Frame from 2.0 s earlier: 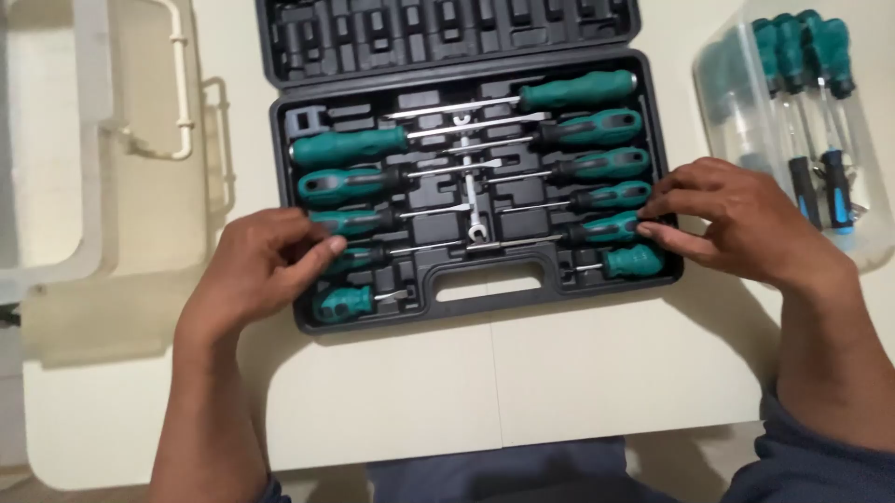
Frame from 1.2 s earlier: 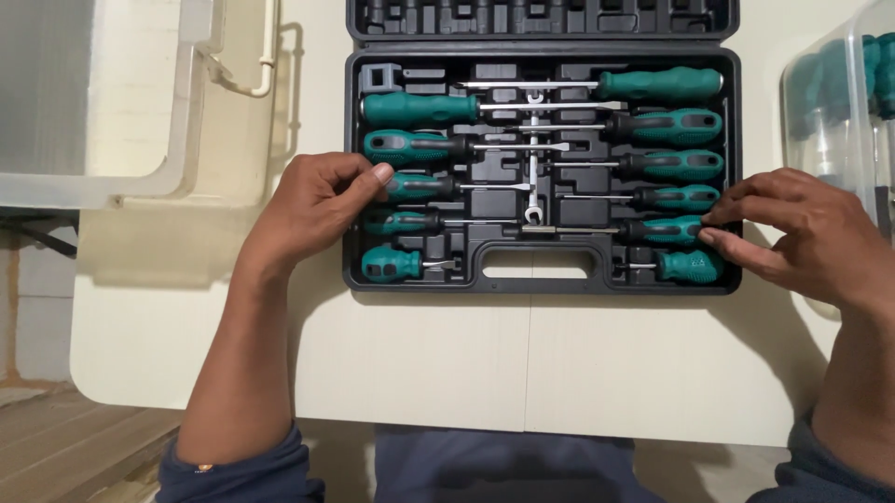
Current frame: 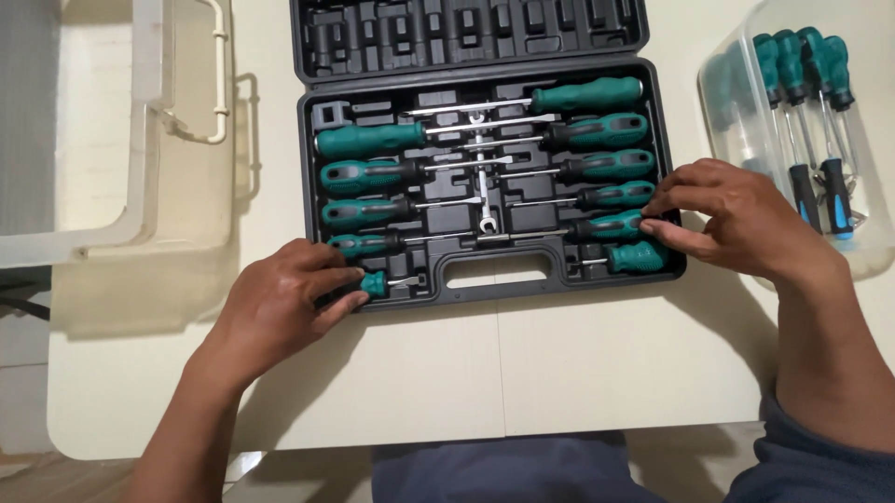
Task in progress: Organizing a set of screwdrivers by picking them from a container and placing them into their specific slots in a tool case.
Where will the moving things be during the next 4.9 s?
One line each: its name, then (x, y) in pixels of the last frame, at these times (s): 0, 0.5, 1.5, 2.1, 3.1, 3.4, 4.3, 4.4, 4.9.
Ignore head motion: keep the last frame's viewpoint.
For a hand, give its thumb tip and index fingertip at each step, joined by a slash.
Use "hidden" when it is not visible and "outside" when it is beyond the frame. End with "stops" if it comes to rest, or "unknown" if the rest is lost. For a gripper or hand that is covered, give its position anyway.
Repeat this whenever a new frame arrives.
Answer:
left hand: (362, 298)/(358, 276) (360, 296)/(357, 275) (303, 147)/(295, 133) (301, 135)/(301, 124) (308, 135)/(301, 124) (306, 136)/(299, 124) (312, 109)/(296, 81) (319, 90)/(304, 61) (309, 83)/(307, 65)
right hand: (649, 231)/(647, 218) (649, 231)/(648, 217) (655, 121)/(666, 104) (654, 82)/(651, 80) (645, 97)/(655, 87) (644, 97)/(655, 86) (644, 97)/(651, 80) (645, 98)/(652, 81) (651, 100)/(641, 61)

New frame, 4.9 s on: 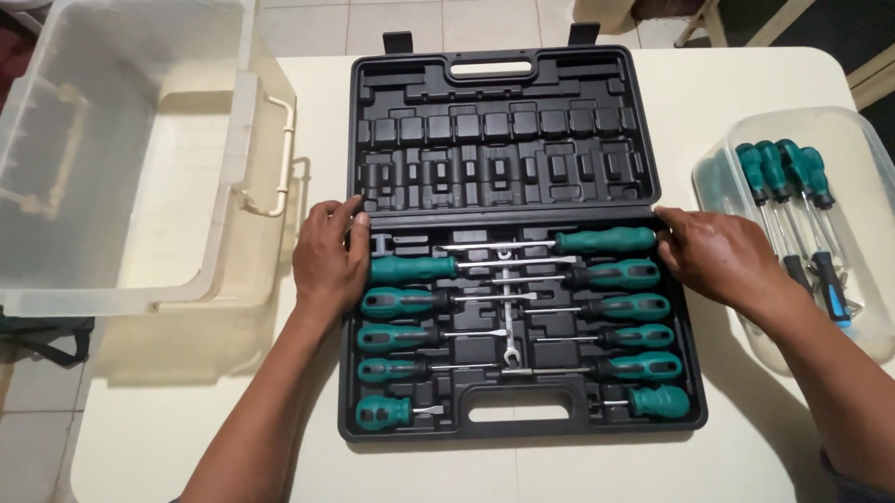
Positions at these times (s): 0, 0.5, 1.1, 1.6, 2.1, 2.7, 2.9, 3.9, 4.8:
left hand: (361, 217)/(359, 198) (361, 216)/(364, 199) (365, 219)/(366, 200) (362, 217)/(364, 200) (363, 219)/(365, 200) (381, 223)/(386, 204) (381, 224)/(388, 205) stops
right hand: (667, 244)/(656, 207) (765, 203)/(763, 168) (875, 204)/(887, 193) (826, 248)/(839, 245) (808, 259)/(823, 259) stops

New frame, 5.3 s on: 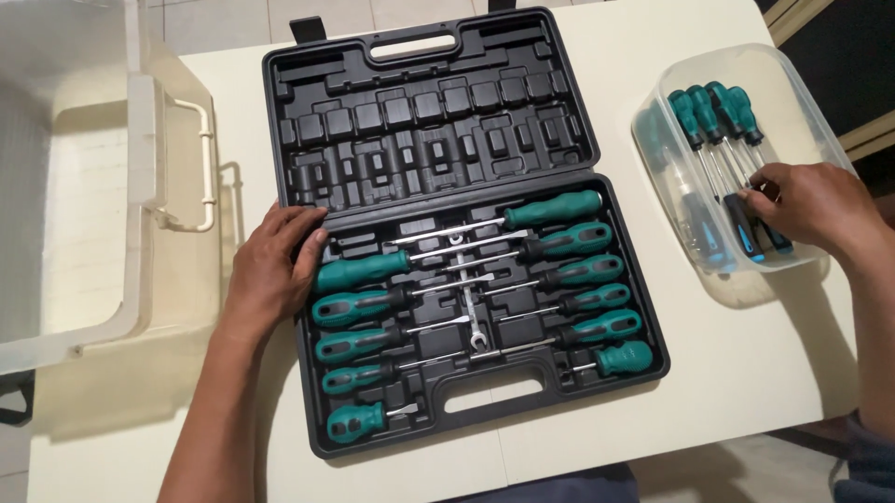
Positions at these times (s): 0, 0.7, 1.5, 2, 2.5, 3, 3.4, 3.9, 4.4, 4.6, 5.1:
black and blue screwdriver: (764, 215) (764, 215) (764, 215) (764, 215) (764, 215) (764, 215) (764, 215) (764, 215) (766, 204) (767, 203) (790, 172)
right hand: (744, 195)/(764, 188) (741, 190)/(760, 190) (740, 193)/(760, 190) (739, 191)/(759, 188) (741, 192)/(761, 185) (741, 194)/(760, 184) (742, 190)/(759, 182) (744, 191)/(762, 183) (747, 193)/(765, 187) (748, 196)/(761, 185) (772, 173)/(785, 166)

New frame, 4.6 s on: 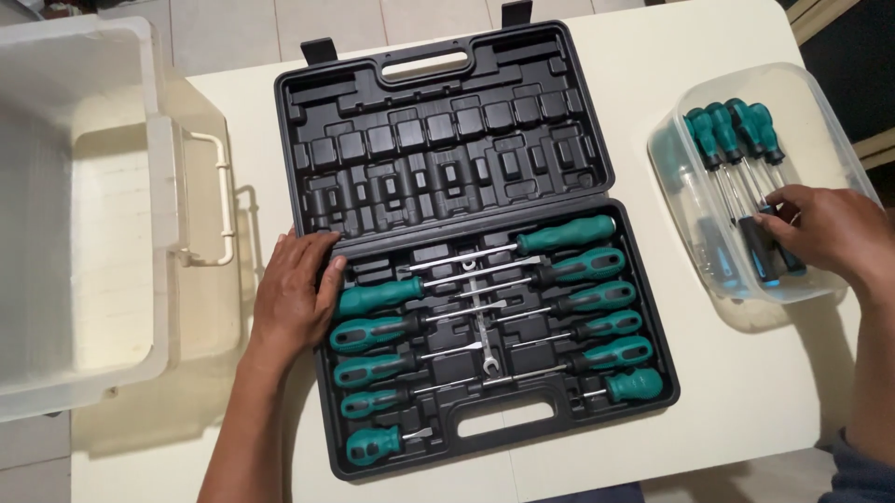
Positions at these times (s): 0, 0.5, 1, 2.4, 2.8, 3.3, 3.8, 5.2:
black and blue screwdriver: (776, 229) (801, 200) (695, 203) (593, 166) (589, 128) (579, 127) (572, 126) (569, 128)
left hand: (341, 262)/(336, 235) (341, 263)/(337, 235) (339, 263)/(335, 235) (343, 260)/(336, 236) (338, 262)/(334, 235) (338, 263)/(333, 236) (342, 260)/(334, 236) (550, 119)/(559, 87)
right hand: (758, 219)/(772, 207) (783, 199)/(796, 190) (682, 223)/(686, 188) (597, 196)/(616, 182) (585, 137)/(596, 119) (572, 132)/(584, 123) (568, 141)/(578, 125) (574, 162)/(574, 127)

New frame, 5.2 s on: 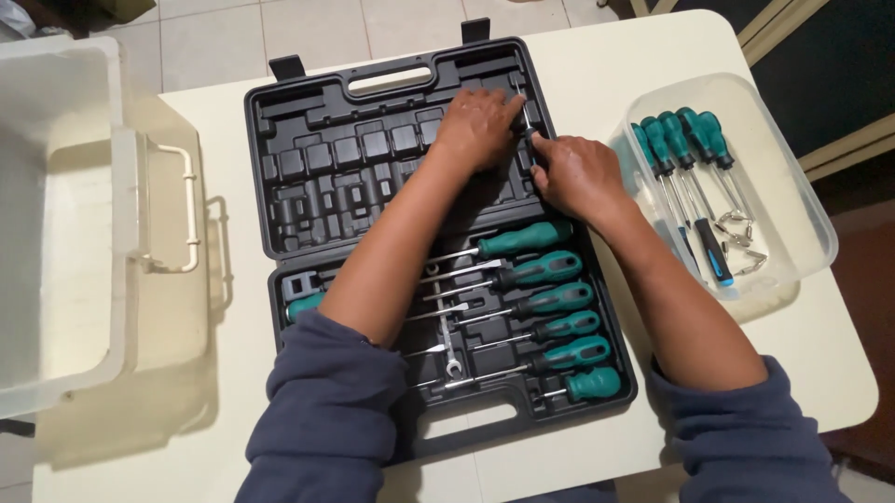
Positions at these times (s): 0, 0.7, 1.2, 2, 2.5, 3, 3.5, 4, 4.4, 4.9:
left hand: (513, 129)/(521, 99) (510, 138)/(521, 102) (509, 124)/(519, 105) (506, 117)/(521, 103) (509, 139)/(522, 102) (510, 119)/(513, 114) (515, 116)/(517, 108) stops
right hand: (536, 169)/(535, 137) (534, 167)/(534, 135) (534, 168)/(532, 136) (538, 172)/(545, 148) (539, 169)/(538, 126) (536, 171)/(536, 127) (539, 167)/(532, 129) (543, 165)/(532, 133) (548, 161)/(550, 164) (542, 170)/(565, 161)

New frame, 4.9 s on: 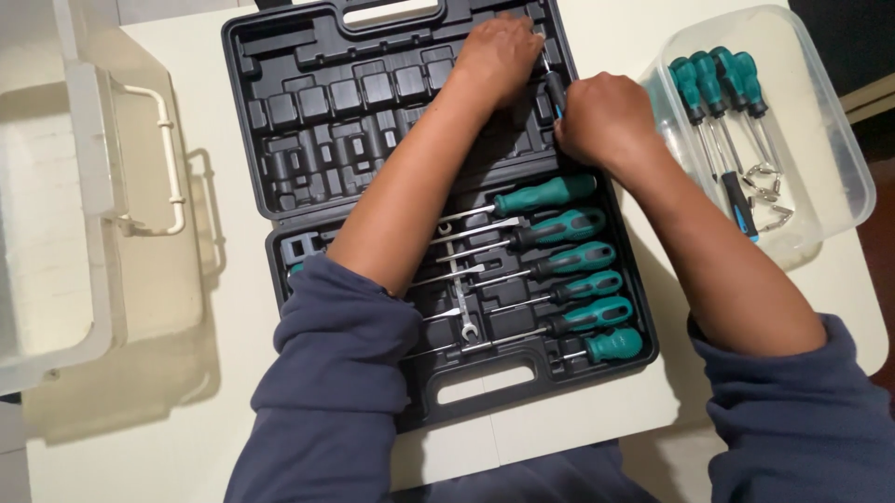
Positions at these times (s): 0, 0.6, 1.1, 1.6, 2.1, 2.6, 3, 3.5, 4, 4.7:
left hand: (529, 53)/(532, 51) (525, 52)/(537, 45) (525, 71)/(542, 37) (525, 75)/(529, 45) (531, 81)/(531, 38) (530, 81)/(528, 31) (538, 80)/(531, 17) (536, 80)/(536, 8) (519, 75)/(543, 28) (519, 69)/(543, 35)
right hand: (559, 122)/(584, 112) (563, 119)/(574, 121) (556, 125)/(577, 120) (551, 124)/(575, 124) (555, 123)/(575, 131) (555, 128)/(579, 130) (553, 127)/(571, 130) (556, 124)/(578, 137) (580, 114)/(579, 117) (555, 125)/(574, 119)

